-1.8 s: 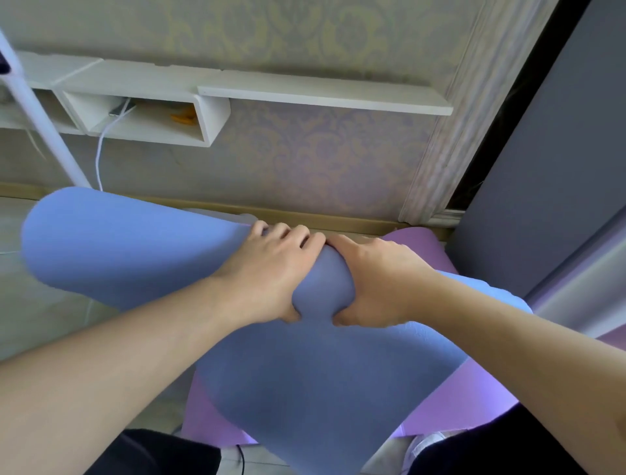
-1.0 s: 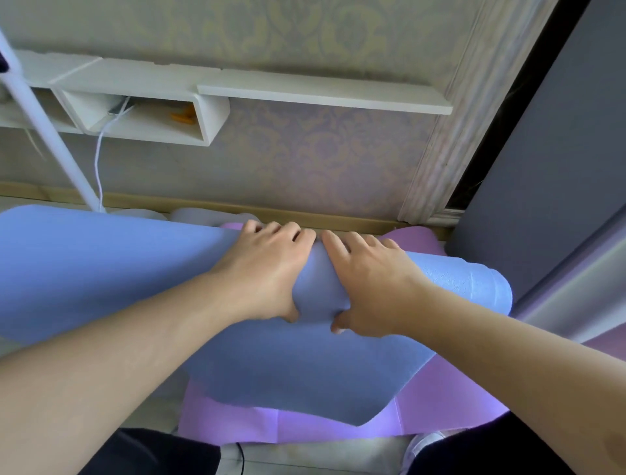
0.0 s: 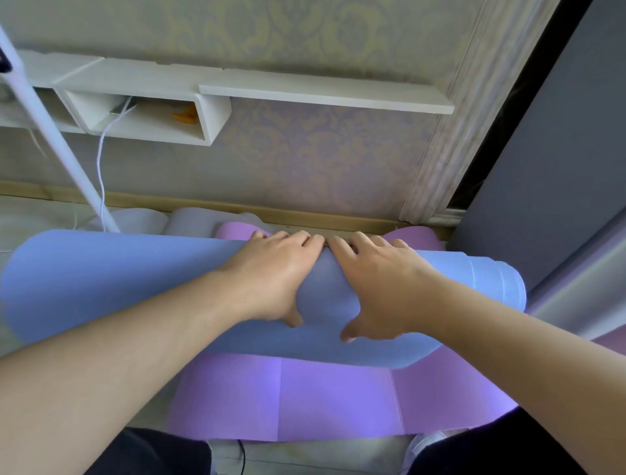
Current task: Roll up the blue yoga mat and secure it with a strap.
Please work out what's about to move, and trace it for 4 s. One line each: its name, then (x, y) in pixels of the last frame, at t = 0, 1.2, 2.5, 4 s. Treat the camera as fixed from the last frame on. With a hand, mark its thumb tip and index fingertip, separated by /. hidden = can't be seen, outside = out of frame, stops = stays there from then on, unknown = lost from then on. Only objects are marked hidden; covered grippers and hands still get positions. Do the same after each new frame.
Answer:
left hand: (296, 322)/(317, 257) (297, 321)/(307, 254) (299, 348)/(319, 252) (299, 341)/(309, 273)
right hand: (340, 337)/(334, 251) (330, 317)/(338, 253) (333, 330)/(331, 261) (338, 350)/(324, 256)

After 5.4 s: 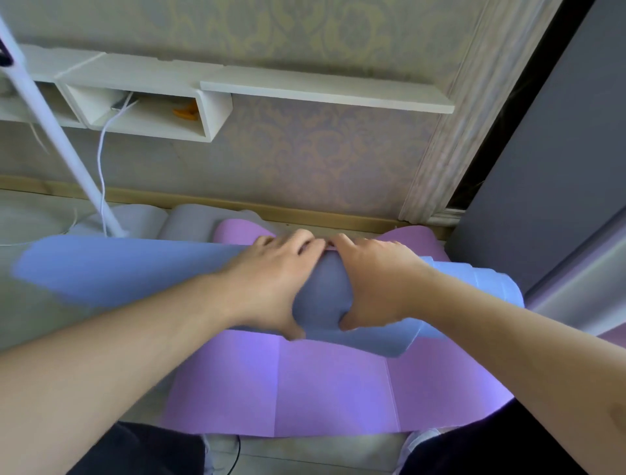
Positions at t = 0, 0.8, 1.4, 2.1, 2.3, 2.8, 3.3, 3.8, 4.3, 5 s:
blue yoga mat: (315, 294) (346, 170) (419, 325) (362, 411) (371, 444) (368, 448) outside (398, 473) (417, 474) (419, 447)
left hand: (295, 340)/(321, 259) (395, 175)/(363, 127) (438, 278)/(336, 164) (490, 54)/(408, 191) (548, 113)/(468, 175) (506, 249)/(434, 224) (465, 294)/(419, 289) (441, 267)/(420, 293) (510, 304)/(475, 279) (518, 312)/(455, 305)
right hand: (339, 325)/(340, 256) (463, 173)/(520, 152) (409, 259)/(457, 194) (376, 431)/(398, 338) (371, 425)/(399, 330) (377, 396)/(418, 357) (418, 375)/(429, 365) (445, 375)/(478, 377) (469, 374)/(495, 375) (458, 347)/(510, 288)

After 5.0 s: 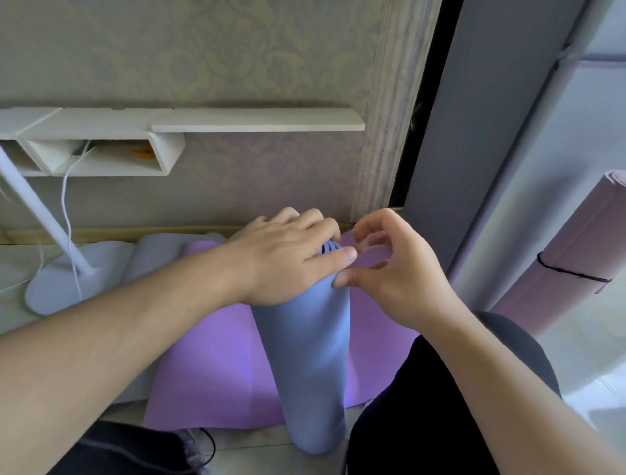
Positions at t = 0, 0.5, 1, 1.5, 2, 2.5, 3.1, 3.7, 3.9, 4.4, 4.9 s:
blue yoga mat: (305, 348) (303, 349) (310, 367) (314, 372) (388, 225) (345, 264) (357, 320) (371, 315) (366, 313) (427, 318) (292, 265)
black elastic strap: hidden hidden hidden hidden hidden hidden outside outside (532, 472) (552, 364) (414, 155)
left hand: (349, 252)/(328, 260) (347, 249)/(325, 254) (361, 240)/(352, 237) (397, 227)/(371, 247) (489, 279)/(461, 97) (484, 311)/(495, 262) (484, 401)/(506, 365) (496, 402)/(509, 373) (496, 398)/(512, 363) (503, 330)/(512, 274) (356, 207)/(331, 121)
right hand: (328, 284)/(355, 242) (338, 312)/(338, 288) (275, 312)/(336, 256) (278, 315)/(339, 265) (465, 168)/(466, 192) (505, 271)/(491, 296) (522, 455)/(510, 460) outside outside/(529, 457) (545, 362)/(531, 360) (398, 178)/(390, 139)

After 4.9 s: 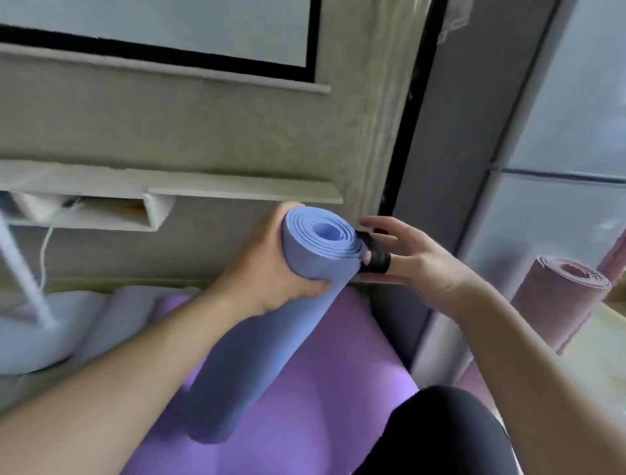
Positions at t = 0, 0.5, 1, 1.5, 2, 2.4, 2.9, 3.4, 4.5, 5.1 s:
blue yoga mat: (272, 333) (214, 423) (279, 428) (290, 441) (286, 450) (289, 448) (293, 436) (293, 436) (293, 436) (280, 402)
black elastic strap: (375, 255) (239, 313) (270, 365) (272, 376) (278, 412) (282, 415) (300, 414) (295, 412) (294, 426) (279, 405)
left hand: (331, 287)/(312, 217) (264, 341)/(224, 270) (270, 371)/(281, 343) (253, 327)/(248, 349) (221, 351)/(256, 349) (236, 336)/(237, 348) (270, 324)/(266, 343) (245, 391)/(266, 395) (256, 426)/(266, 397) (293, 410)/(263, 359)
right hand: (365, 265)/(359, 230) (240, 340)/(240, 224) (261, 387)/(276, 271) (275, 387)/(297, 273) (303, 417)/(316, 301) (305, 421)/(312, 308) (322, 284)/(307, 298) (335, 377)/(324, 386) (338, 411)/(321, 394) (310, 393)/(298, 379)

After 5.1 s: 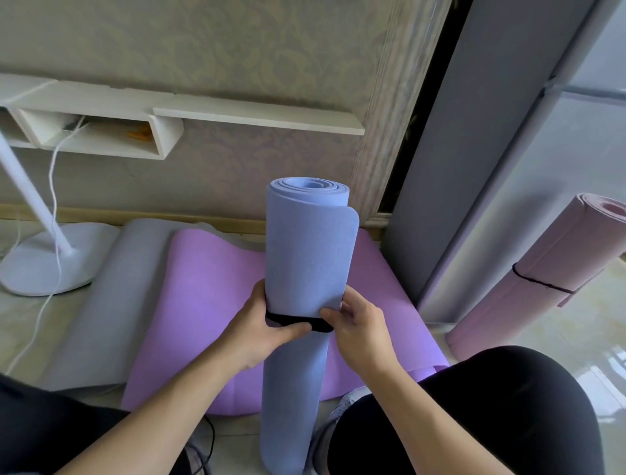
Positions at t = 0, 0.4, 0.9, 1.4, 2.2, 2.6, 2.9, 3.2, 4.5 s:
blue yoga mat: (301, 318) (295, 316) (284, 331) (290, 333) (357, 263) (608, 237) outside outside (625, 331)
black elastic strap: (299, 322) (293, 328) (285, 344) (285, 344) (348, 295) (619, 274) outside outside (619, 340)
left hand: (314, 326)/(283, 282) (301, 349)/(282, 282) (336, 220)/(333, 235) (361, 229)/(342, 237) (520, 232)/(501, 200) outside outside outside outside
right hand: (329, 314)/(319, 300) (323, 319)/(311, 306) (315, 322)/(306, 314) (326, 309)/(328, 310) (377, 274)/(407, 209) outside outside outside outside

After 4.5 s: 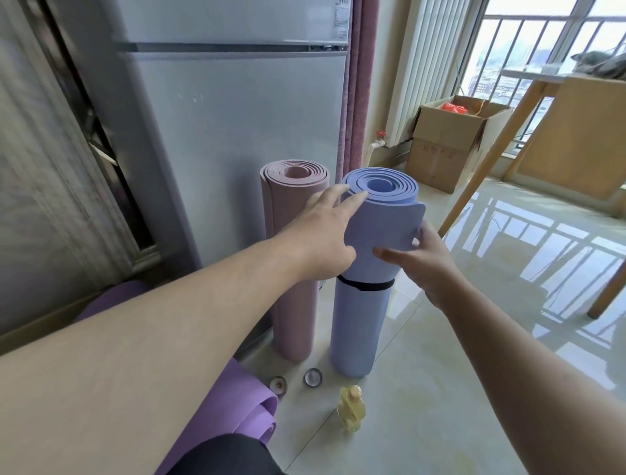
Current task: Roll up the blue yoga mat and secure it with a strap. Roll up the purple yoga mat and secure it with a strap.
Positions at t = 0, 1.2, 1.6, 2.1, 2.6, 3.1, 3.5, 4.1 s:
purple yoga mat: (220, 406) (220, 406) (220, 406) (220, 406) outside outside hidden outside
left hand: (347, 246)/(362, 186) (289, 266)/(304, 235) (196, 313)/(216, 287) (54, 404)/(66, 397) (14, 448)/(28, 437) outside outside outside
right hand: (373, 251)/(395, 218) (376, 286)/(406, 271) (317, 321)/(332, 314) (180, 384)/(212, 365) (132, 399)/(139, 386) outside outside outside

